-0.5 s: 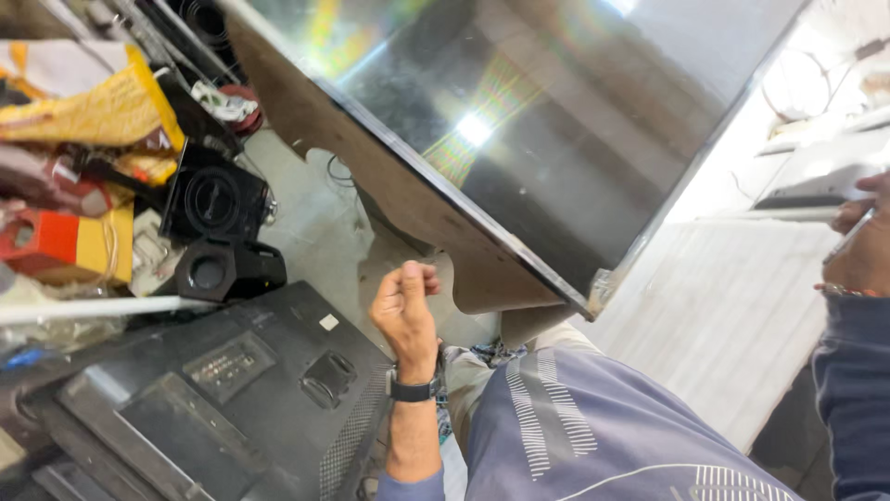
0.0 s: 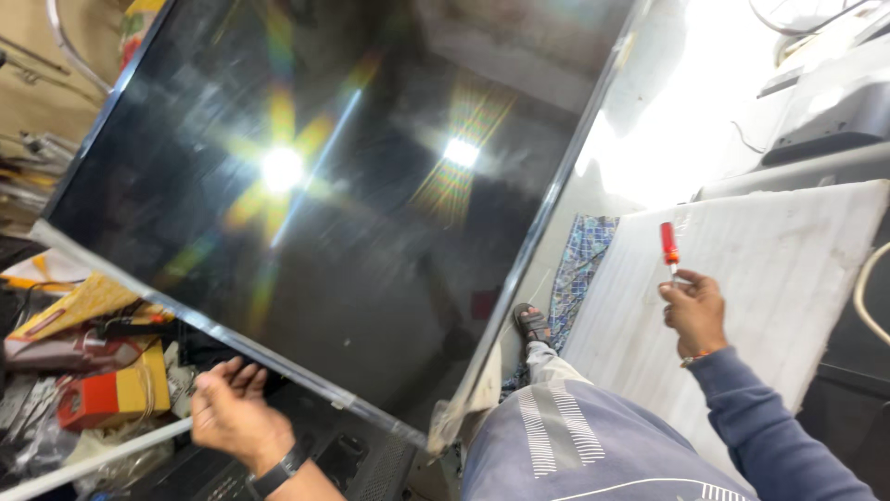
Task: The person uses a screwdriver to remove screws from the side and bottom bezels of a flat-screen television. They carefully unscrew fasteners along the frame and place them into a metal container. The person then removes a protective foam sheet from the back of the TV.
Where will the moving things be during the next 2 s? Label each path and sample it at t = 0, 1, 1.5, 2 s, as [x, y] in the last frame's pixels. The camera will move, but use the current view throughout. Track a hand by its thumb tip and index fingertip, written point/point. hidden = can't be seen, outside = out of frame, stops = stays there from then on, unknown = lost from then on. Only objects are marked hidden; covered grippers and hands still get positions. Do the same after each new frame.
red-handled screwdriver: [672, 259] outside outside hidden
right hand: [665, 288]/[679, 275] outside outside unknown

